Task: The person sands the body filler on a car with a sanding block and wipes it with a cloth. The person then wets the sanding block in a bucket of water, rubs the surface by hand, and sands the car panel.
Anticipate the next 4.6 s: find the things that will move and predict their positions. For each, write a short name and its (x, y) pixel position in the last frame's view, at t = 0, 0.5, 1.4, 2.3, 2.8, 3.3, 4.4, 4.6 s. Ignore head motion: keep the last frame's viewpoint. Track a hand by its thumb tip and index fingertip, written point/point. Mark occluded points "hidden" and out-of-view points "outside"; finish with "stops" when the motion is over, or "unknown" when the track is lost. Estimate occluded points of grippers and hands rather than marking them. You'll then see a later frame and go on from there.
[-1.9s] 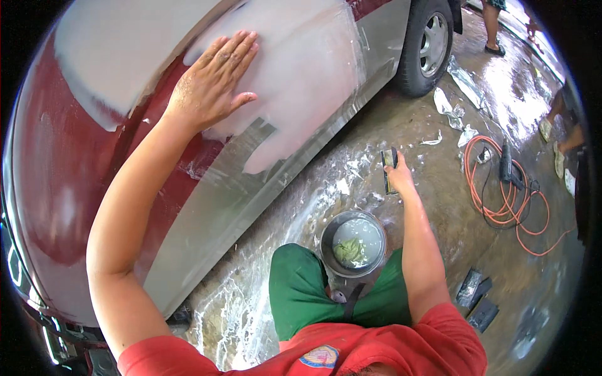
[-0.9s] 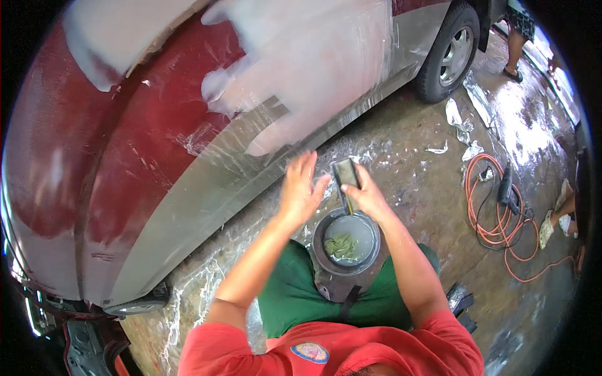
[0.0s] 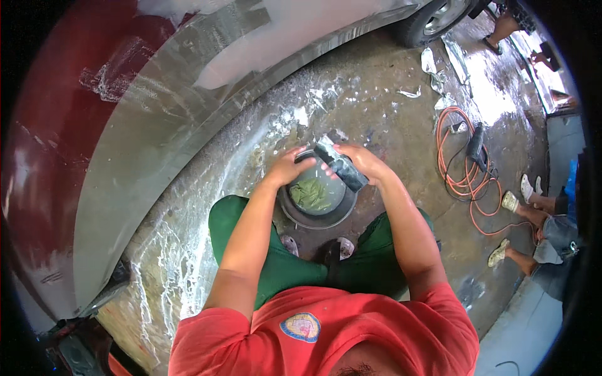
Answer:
dark sanding block: (341, 166) (344, 116) hidden outside hidden outside outside hidden
grey bucket of water: (318, 191) (321, 168) stops
left hand: (309, 156)/(301, 149) (295, 144)/(288, 143) (299, 145)/(292, 145) stops
right hand: (334, 145)/(325, 153) (314, 170)/(317, 169) unknown

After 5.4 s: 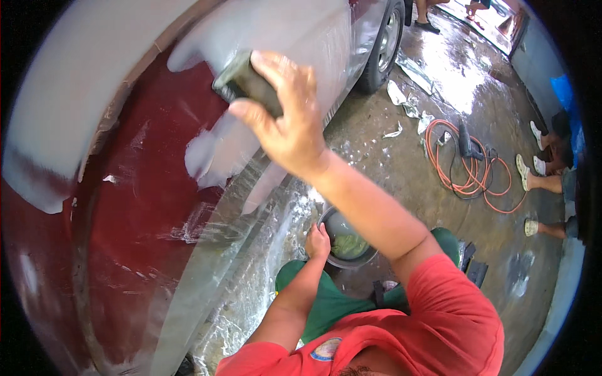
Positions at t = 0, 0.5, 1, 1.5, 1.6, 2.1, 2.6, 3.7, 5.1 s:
dark sanding block: (246, 85) (304, 30) (257, 87) (311, 42) (265, 88) (260, 46) (251, 75) (334, 220) (254, 33)
left hand: (324, 221)/(318, 222) (325, 221)/(319, 223) (323, 221)/(317, 222) (324, 221)/(318, 221) (323, 222)/(317, 223) (324, 221)/(318, 223) (323, 221)/(317, 222) (333, 207)/(325, 205) (264, 50)/(273, 17)
right hand: (239, 87)/(271, 44) (274, 39)/(308, 19) (254, 86)/(282, 51) (287, 49)/(314, 30) (261, 86)/(287, 56) (240, 63)/(273, 24) (240, 96)/(258, 51) (342, 204)/(335, 188) (325, 214)/(326, 205)

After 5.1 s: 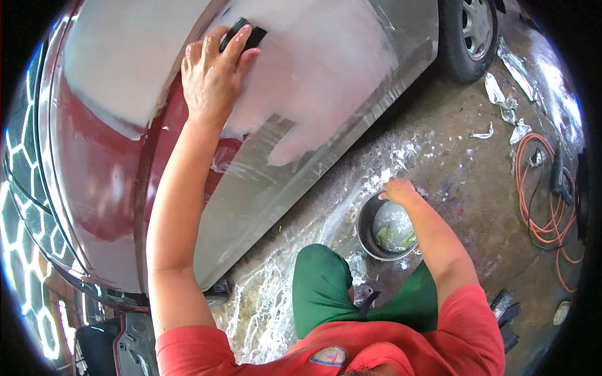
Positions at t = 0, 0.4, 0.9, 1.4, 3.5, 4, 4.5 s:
dark sanding block: (241, 39) (252, 28) (266, 15) (257, 37) hidden hidden hidden
grey bucket of water: (389, 226) (389, 222) (405, 206) (415, 200) stops
left hand: (256, 47)/(250, 24) (286, 13)/outside (273, 22)/(251, 0) (274, 39)/(254, 13) unknown
right hand: (380, 197)/(387, 189) (382, 193)/(390, 187) (406, 174)/(413, 171) (418, 166)/(427, 165) stops

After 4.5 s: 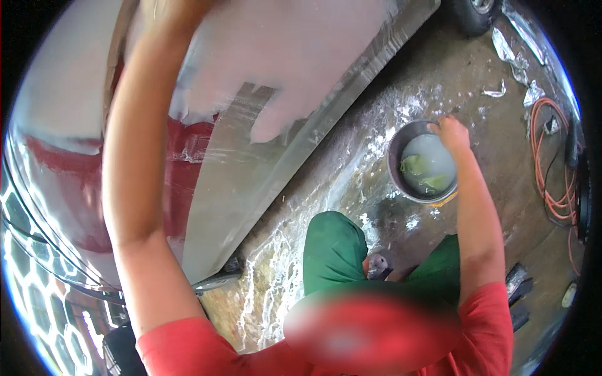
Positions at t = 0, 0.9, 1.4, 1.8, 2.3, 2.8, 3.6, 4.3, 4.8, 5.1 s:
dark sanding block: hidden hidden hidden hidden hidden hidden (219, 3) outside outside outside

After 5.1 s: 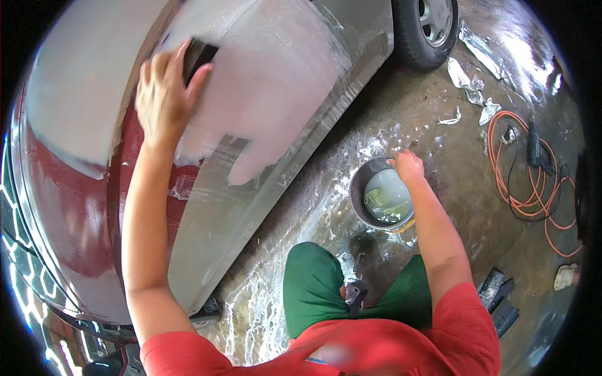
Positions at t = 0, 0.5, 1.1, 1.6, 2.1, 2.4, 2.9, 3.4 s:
dark sanding block: (198, 59) (196, 67) (223, 29) (231, 17) (239, 6) (299, 95) (352, 196) (348, 187)
grey bucket of water: (384, 194) (384, 194) (384, 194) (385, 193) (385, 194) (383, 191) (393, 191) (390, 207)
left hand: (215, 60)/(190, 34) (213, 60)/(194, 36) (226, 34)/(211, 13) (225, 19)/(210, 6) (251, 5)/outside outside (344, 179)/(348, 175) (338, 171)/(344, 170)
right hand: (390, 161)/(397, 156) (390, 160)/(397, 155) (390, 161)/(398, 158) (390, 160)/(398, 157) (390, 160)/(398, 156) (388, 158)/(397, 155) (398, 162)/(402, 153) (407, 184)/(410, 174)

